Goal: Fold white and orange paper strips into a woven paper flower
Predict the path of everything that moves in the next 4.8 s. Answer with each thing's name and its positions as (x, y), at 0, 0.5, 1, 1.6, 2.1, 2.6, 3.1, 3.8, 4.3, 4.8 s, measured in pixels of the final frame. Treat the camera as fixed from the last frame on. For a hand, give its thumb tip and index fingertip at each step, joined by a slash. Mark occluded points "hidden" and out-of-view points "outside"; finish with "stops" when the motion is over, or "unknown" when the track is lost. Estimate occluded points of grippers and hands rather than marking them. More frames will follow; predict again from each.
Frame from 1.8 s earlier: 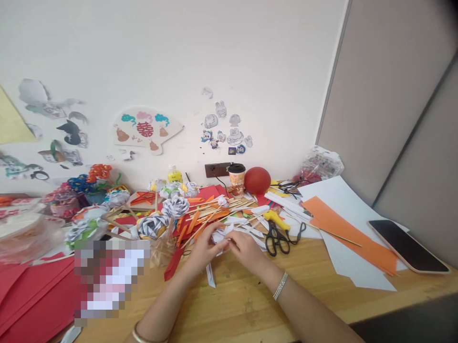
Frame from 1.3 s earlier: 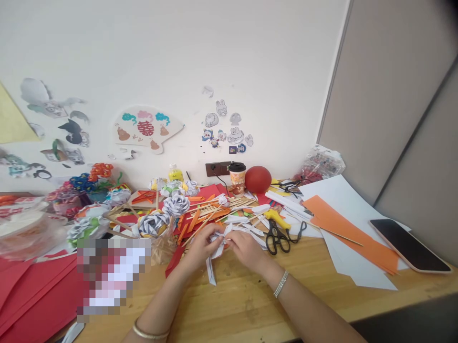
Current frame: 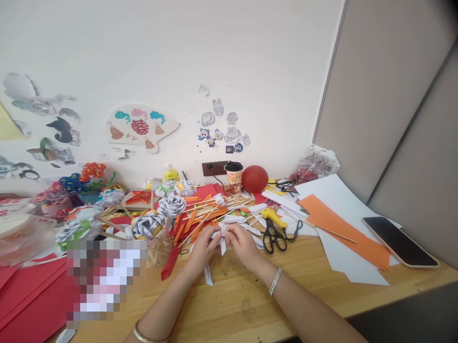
white woven paper flower: (222, 234) (222, 234) (222, 233) (222, 234) (217, 233) (216, 235) (211, 230) (216, 234) stops
left hand: (221, 234)/(224, 231) (224, 233)/(224, 230) (225, 233)/(224, 231) (221, 231)/(222, 228) (220, 232)/(219, 226) (218, 231)/(218, 228) (216, 229)/(213, 221) (217, 234)/(217, 227) (215, 228)/(212, 232) (217, 231)/(218, 227)
right hand: (229, 232)/(225, 236) (231, 229)/(226, 226) (229, 235)/(225, 235) (229, 232)/(227, 233) (227, 233)/(224, 227) (225, 235)/(223, 239) (220, 243)/(224, 225) (227, 237)/(224, 239) (218, 247)/(218, 238) (226, 236)/(222, 239)

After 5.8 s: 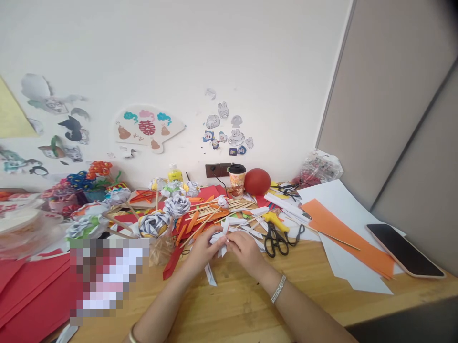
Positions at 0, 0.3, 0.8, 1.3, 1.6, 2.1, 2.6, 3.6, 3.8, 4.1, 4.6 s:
left hand: (224, 237)/(226, 231) (224, 237)/(224, 233) (222, 236)/(224, 232) (223, 243)/(225, 230) (224, 239)/(226, 232) (226, 241)/(229, 232) (230, 251)/(230, 239) (225, 245)/(226, 232) (227, 247)/(228, 228) (218, 232)/(218, 220) (222, 236)/(226, 229)
right hand: (228, 242)/(223, 242) (229, 242)/(223, 241) (229, 244)/(223, 242) (234, 233)/(229, 234) (232, 232)/(229, 231) (230, 235)/(228, 236) (234, 234)/(230, 236) (236, 227)/(232, 225) (231, 231)/(231, 232) (230, 231)/(231, 228) (228, 237)/(226, 232)

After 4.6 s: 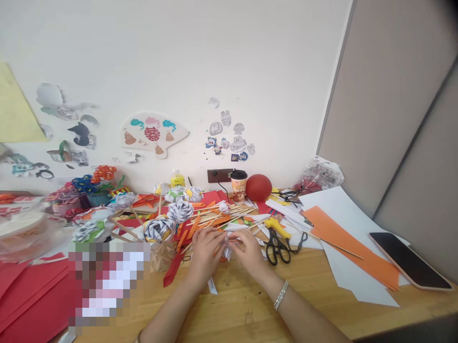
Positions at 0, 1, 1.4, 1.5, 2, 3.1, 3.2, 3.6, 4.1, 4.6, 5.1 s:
white woven paper flower: (227, 248) (226, 248) (226, 249) (226, 249) (228, 254) (230, 263) (229, 261) (229, 261) (226, 259) (227, 258) (225, 255)
left hand: (225, 242)/(228, 235) (225, 243)/(224, 237) (226, 243)/(228, 238) (226, 243)/(227, 239) (226, 243)/(223, 242) (229, 252)/(225, 255) (229, 251)/(226, 255) (229, 250)/(227, 254) (227, 244)/(225, 251) (228, 245)/(225, 246) (225, 240)/(220, 244)
right hand: (231, 243)/(228, 238) (230, 243)/(228, 239) (231, 242)/(230, 240) (231, 242)/(230, 241) (229, 244)/(231, 242) (229, 250)/(228, 248) (231, 250)/(229, 250) (231, 250)/(229, 251) (230, 252)/(226, 251) (231, 249)/(224, 244) (229, 246)/(221, 243)

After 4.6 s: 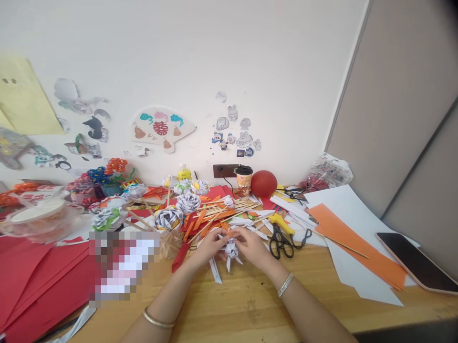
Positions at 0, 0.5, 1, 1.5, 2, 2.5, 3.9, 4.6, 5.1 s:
white woven paper flower: (231, 250) (229, 247) (227, 246) (226, 242) (231, 250) (230, 246) (233, 254) (234, 250) (229, 256)
left hand: (232, 237)/(230, 238) (230, 232)/(225, 236) (229, 231)/(224, 235) (227, 229)/(221, 232) (234, 241)/(233, 237) (233, 238)/(230, 234) (232, 240)/(231, 245) (229, 234)/(233, 235) (232, 235)/(229, 241)
right hand: (235, 241)/(229, 236) (234, 238)/(225, 235) (231, 243)/(222, 240) (234, 240)/(226, 236) (235, 236)/(231, 235) (235, 237)/(234, 234) (235, 241)/(236, 242) (236, 239)/(233, 239) (233, 245)/(231, 246)

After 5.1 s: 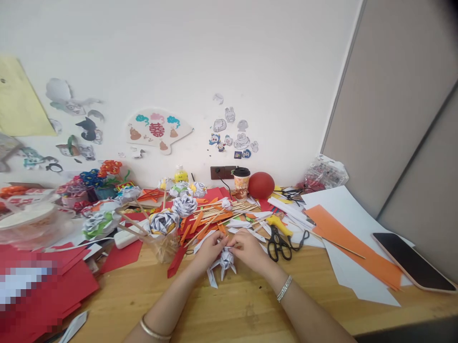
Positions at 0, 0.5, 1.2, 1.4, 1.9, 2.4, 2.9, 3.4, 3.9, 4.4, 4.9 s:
left hand: (229, 237)/(226, 243) (225, 237)/(224, 242) (224, 235)/(223, 241) (223, 235)/(222, 242) (221, 234)/(221, 240) (219, 233)/(219, 239) (221, 232)/(221, 238) (228, 236)/(224, 229) (230, 241)/(230, 232) (230, 240)/(230, 233) (230, 242)/(229, 242)
right hand: (230, 248)/(228, 249) (227, 249)/(224, 251) (225, 250)/(220, 250) (222, 256)/(222, 254) (221, 259)/(218, 247) (221, 258)/(219, 248) (230, 243)/(225, 246) (228, 242)/(225, 234) (231, 242)/(233, 232) (230, 248)/(232, 244) (230, 245)/(231, 238)

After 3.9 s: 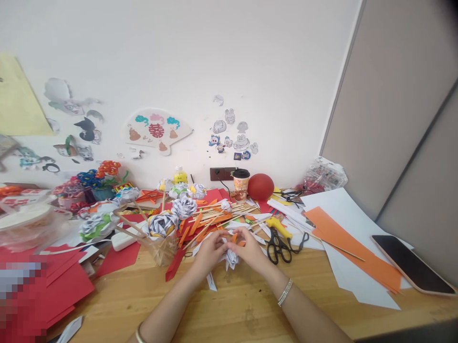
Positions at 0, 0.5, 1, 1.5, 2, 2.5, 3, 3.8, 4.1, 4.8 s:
white woven paper flower: (231, 256) (231, 258) (231, 257) (230, 244) (230, 245) (230, 246) (231, 263) (230, 264) (229, 263) (227, 262)
left hand: (230, 243)/(230, 234) (230, 243)/(230, 235) (230, 245)/(228, 244) (228, 241)/(229, 238) (228, 242)/(229, 238) (229, 244)/(231, 240) (233, 250)/(228, 249) (230, 255)/(228, 254) (227, 254)/(226, 255) (229, 246)/(223, 247)
right hand: (231, 244)/(233, 235) (229, 250)/(232, 246) (230, 247)/(230, 240) (234, 241)/(229, 237) (235, 241)/(230, 237) (234, 241)/(233, 240) (233, 246)/(235, 246) (231, 251)/(232, 249) (232, 252)/(232, 251) (228, 253)/(223, 251)

